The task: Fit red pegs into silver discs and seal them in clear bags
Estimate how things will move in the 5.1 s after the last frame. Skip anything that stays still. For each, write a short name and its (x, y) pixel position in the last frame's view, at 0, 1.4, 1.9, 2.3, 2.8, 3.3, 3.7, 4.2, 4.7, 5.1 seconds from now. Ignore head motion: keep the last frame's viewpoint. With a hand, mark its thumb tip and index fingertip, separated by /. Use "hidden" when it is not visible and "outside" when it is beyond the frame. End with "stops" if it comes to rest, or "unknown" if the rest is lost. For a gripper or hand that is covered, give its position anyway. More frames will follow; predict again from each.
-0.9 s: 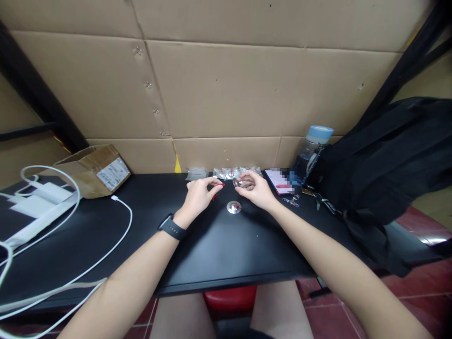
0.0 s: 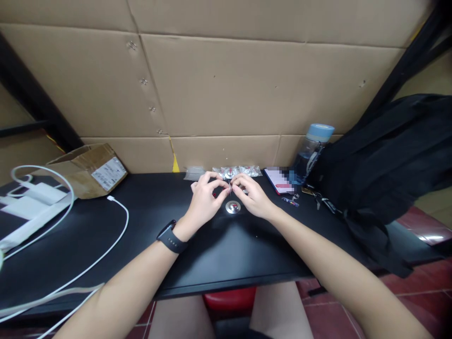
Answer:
silver disc: (234, 186) (232, 190) (232, 191) (238, 188) (254, 177) (258, 190) (253, 199) (242, 198) (236, 207) (236, 196)
red peg: (230, 187) (229, 191) (234, 192) (233, 192) (254, 179) (258, 192) (254, 201) (243, 197) hidden hidden
small clear plastic bag: hidden hidden hidden hidden (214, 176) (240, 197) (236, 198) (235, 200) (234, 205) (234, 196)
left hand: (228, 187)/(227, 186) (229, 189)/(228, 190) (224, 187)/(224, 190) (189, 185)/(195, 185) (214, 187)/(216, 182) (240, 218)/(244, 213) (238, 225)/(246, 212) (234, 229)/(245, 217) (228, 215)/(234, 202) (229, 203)/(230, 202)
right hand: (234, 187)/(234, 192) (232, 188)/(233, 184) (229, 200)/(230, 186) (234, 197)/(235, 186) (247, 186)/(248, 175) (254, 206)/(253, 194) (250, 217)/(254, 206) (241, 204)/(241, 197) (243, 221)/(237, 205) (241, 199)/(241, 201)

